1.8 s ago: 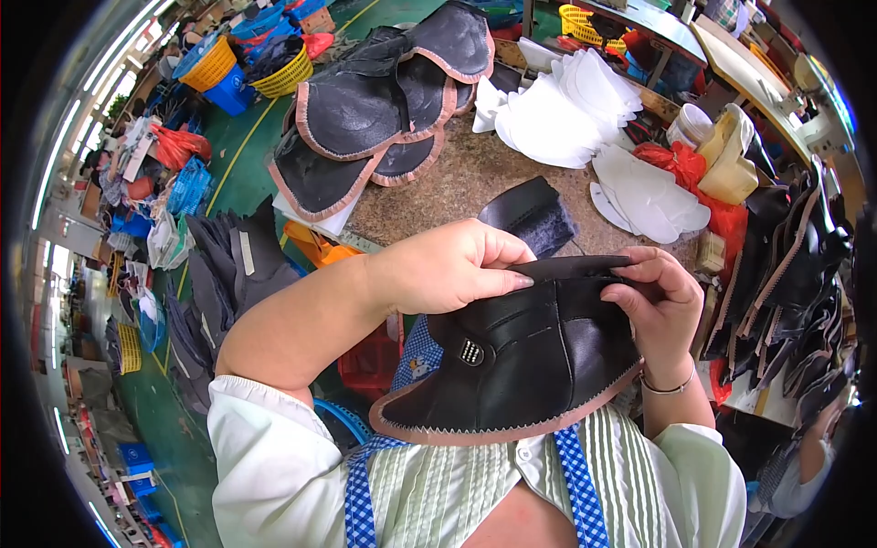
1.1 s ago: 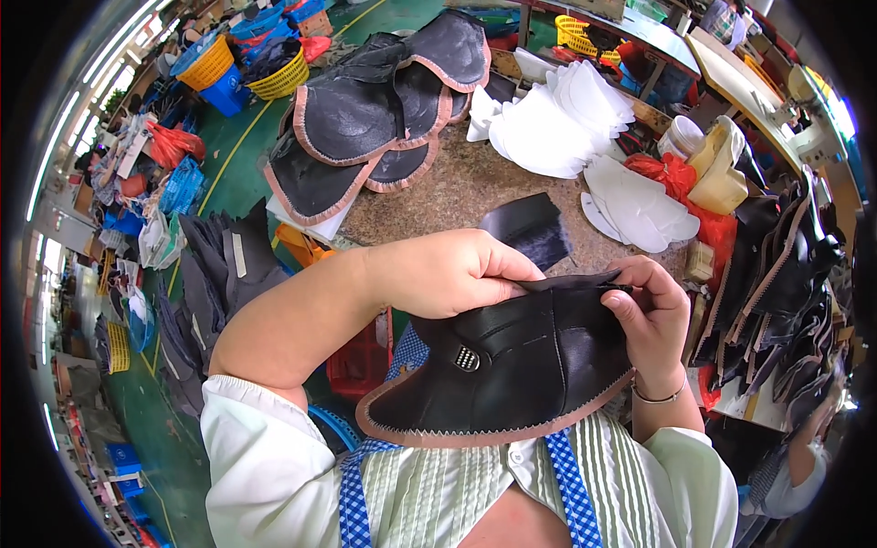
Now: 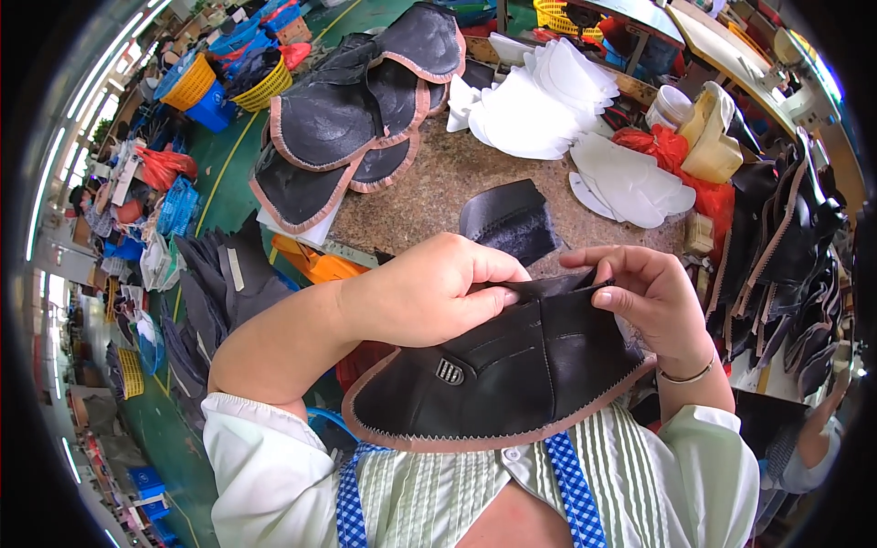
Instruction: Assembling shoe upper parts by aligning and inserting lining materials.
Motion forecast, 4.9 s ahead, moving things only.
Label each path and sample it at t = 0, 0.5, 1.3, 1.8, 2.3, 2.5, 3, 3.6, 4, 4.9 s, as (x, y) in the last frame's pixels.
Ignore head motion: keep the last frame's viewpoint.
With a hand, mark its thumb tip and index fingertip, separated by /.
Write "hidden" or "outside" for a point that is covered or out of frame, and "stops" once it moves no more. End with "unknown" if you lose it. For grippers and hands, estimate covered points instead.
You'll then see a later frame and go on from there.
black leather shoe upper with pink trim: (504, 370) (498, 365) (495, 346) (478, 348) (467, 345) (481, 304) (492, 322) (519, 351) (507, 364) (445, 404)
dark grey fleece lining: (521, 236) (520, 239) (520, 217) (508, 268) (483, 232) (470, 203) (492, 85) (514, 125) (531, 111) (523, 153)
left hand: (502, 305)/(524, 305) (508, 301)/(529, 302) (530, 308)/(512, 282) (452, 319)/(463, 287) (442, 312)/(462, 285) (422, 317)/(474, 213) (491, 241)/(443, 75) (502, 262)/(432, 227) (529, 265)/(419, 238) (492, 335)/(529, 275)
right hand: (591, 296)/(599, 288) (594, 288)/(606, 277) (579, 290)/(573, 268) (568, 289)/(549, 268) (515, 312)/(512, 282) (533, 267)/(542, 247) (570, 237)/(572, 209) (572, 261)/(597, 239) (575, 212)/(607, 201) (576, 179)/(588, 165)

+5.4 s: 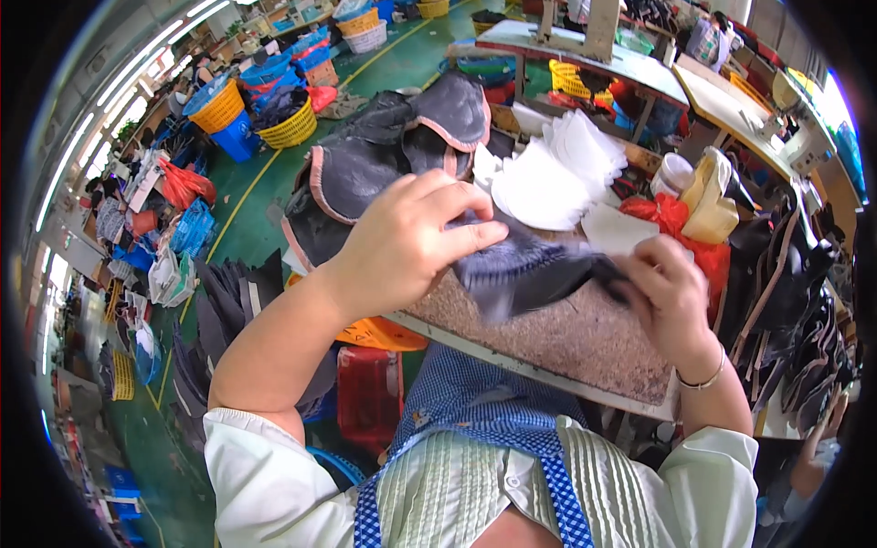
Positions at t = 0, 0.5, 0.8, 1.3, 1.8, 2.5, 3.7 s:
black leather shoe upper with pink trim: (548, 285) (556, 272) (553, 271) (548, 374) (553, 380) (575, 387) (502, 363)
dark grey fleece lining: (514, 263) (528, 312) (521, 316) (528, 315) (527, 325) (521, 334) (571, 263)
left hand: (461, 261)/(492, 234) (484, 347)/(504, 332) (486, 351)/(505, 335) (489, 350)/(517, 337) (491, 364)/(517, 343) (471, 360)/(495, 333) (514, 253)/(511, 230)
right hand: (624, 300)/(616, 267) (576, 330)/(590, 298) (558, 332)/(571, 303) (571, 332)/(579, 318) (575, 336)/(595, 316) (531, 344)/(515, 309) (535, 311)/(528, 288)

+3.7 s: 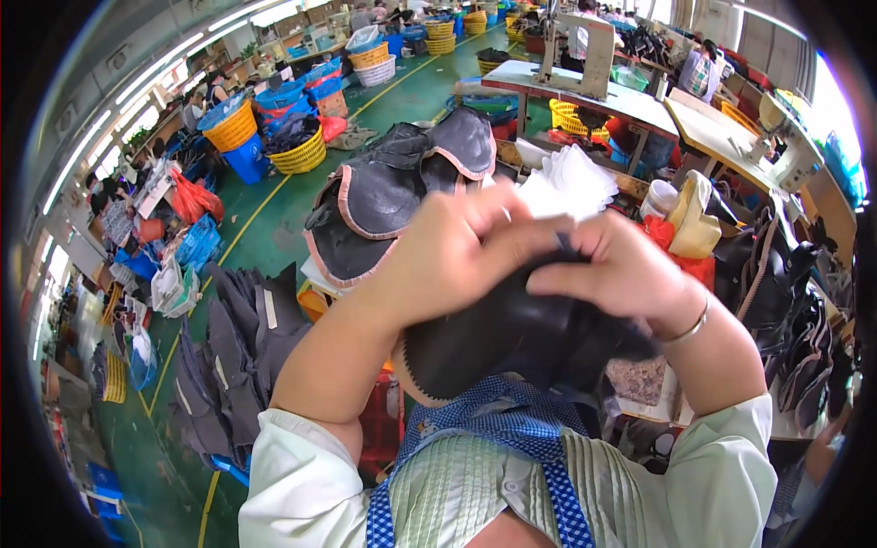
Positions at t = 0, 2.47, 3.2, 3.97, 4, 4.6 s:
black leather shoe upper with pink trim: (404, 171) (401, 172) (447, 271) (464, 283) (463, 283) (468, 272)
white toe reinforcement piece: hidden hidden hidden (578, 175) (576, 168) (524, 337)
left hand: (522, 240)/(519, 224) (358, 191)/(349, 191) (493, 365)/(488, 383) (547, 370)/(544, 324) (542, 359)/(536, 316) (499, 324)/(483, 297)

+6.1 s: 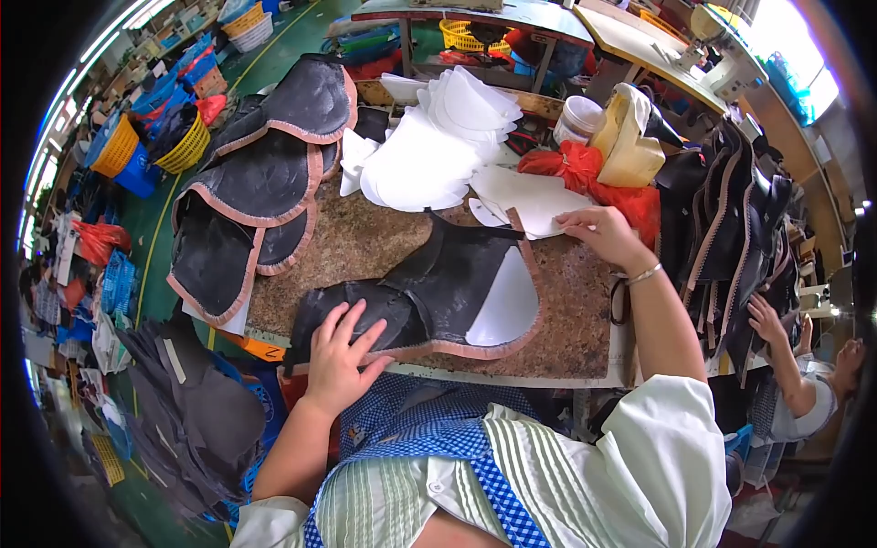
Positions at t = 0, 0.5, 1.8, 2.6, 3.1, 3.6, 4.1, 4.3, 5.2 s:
black leather shoe upper with pink trim: (425, 295) (457, 298) stops
white notched heel stiffener: hidden hidden hidden (535, 213) (593, 141) (372, 301) (395, 331) (395, 340) (412, 334)
stack of off-white stiffener pieces: (532, 199) (532, 199) (540, 192) (541, 191) (551, 204) (555, 197) stops
left hand: (385, 361)/(381, 324) (487, 344)/(489, 306) (512, 236)/(498, 212) (512, 220)/(496, 182) (509, 194)/(500, 162) (409, 363)/(385, 307) (371, 337)/(361, 318) (373, 350)/(359, 334) (393, 345)/(387, 327)
right hand: (570, 232)/(568, 227) (562, 237)/(565, 235) (565, 194)/(566, 204) (553, 203)/(559, 204) (633, 163)/(622, 167) (428, 292)/(418, 293) (428, 322)/(426, 309) (428, 326)/(427, 319) (428, 328)/(430, 316)

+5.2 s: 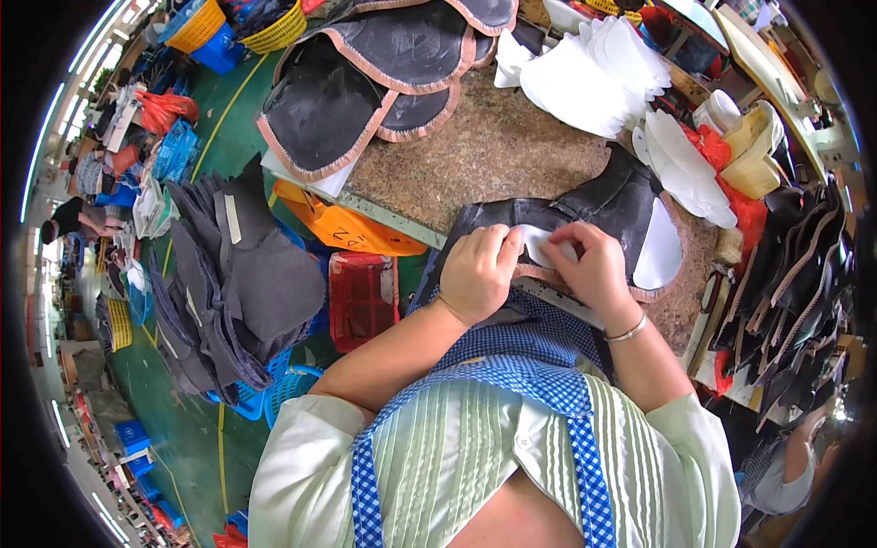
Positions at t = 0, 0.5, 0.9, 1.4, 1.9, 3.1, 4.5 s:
black leather shoe upper with pink trim: (582, 226) (572, 233) (567, 241) (564, 172) (543, 319) (578, 271) (584, 190)
dark grey fleece lining: (267, 260) (267, 260) (267, 260) (267, 260) (267, 260) (267, 260) (267, 243)
white notched heel stiffener: (537, 247) (528, 252) (521, 259) hidden hidden hidden hidden
left hand: (517, 251)/(517, 231) (509, 277)/(509, 270) (501, 287)/(496, 283) (550, 189)/(524, 172) (556, 313)/(516, 276) (571, 164)/(581, 116) (262, 240)/(245, 244)
right hand: (553, 246)/(558, 235) (538, 277)/(541, 269) (526, 290)/(533, 281) (658, 221)/(668, 166) (643, 279)/(659, 243) (611, 191)/(603, 188) (637, 189)/(643, 181)

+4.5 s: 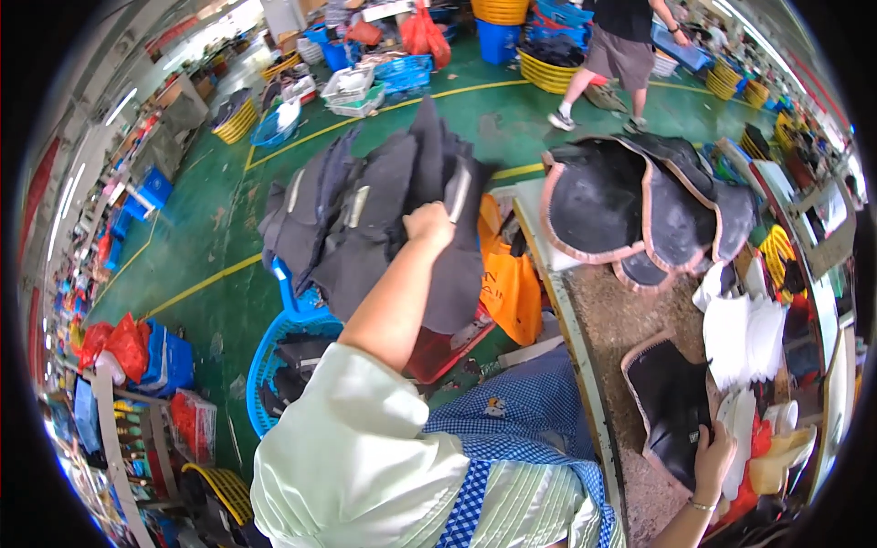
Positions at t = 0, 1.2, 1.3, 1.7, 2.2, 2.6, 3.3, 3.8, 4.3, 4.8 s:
black leather shoe upper with pink trim: (671, 404) (610, 418) (609, 424) (621, 443) (620, 469) (600, 487) (605, 485) (621, 500) (637, 506) (645, 465)
dark grey fleece lining: (445, 226) (683, 329) (688, 329) (707, 334) (697, 454) (683, 474) (689, 476) (691, 488) (696, 452) (707, 455)
left hand: (454, 225)/(438, 211) (692, 306)/(692, 293) (701, 313)/(696, 296) (727, 316)/(722, 310) (673, 452)/(666, 451) (651, 466)/(642, 468) (655, 469)/(654, 473) (647, 498)/(652, 480) (645, 496)/(656, 481) (651, 445)/(663, 417)
right hand: (706, 429)/(712, 426) (649, 427)/(656, 422) (645, 424)/(655, 415) (667, 459)/(679, 449) (668, 479)/(690, 463) (658, 501)/(676, 494) (662, 497)/(675, 493) (668, 504)/(679, 502) (675, 512)/(696, 508) (702, 486)/(716, 469)

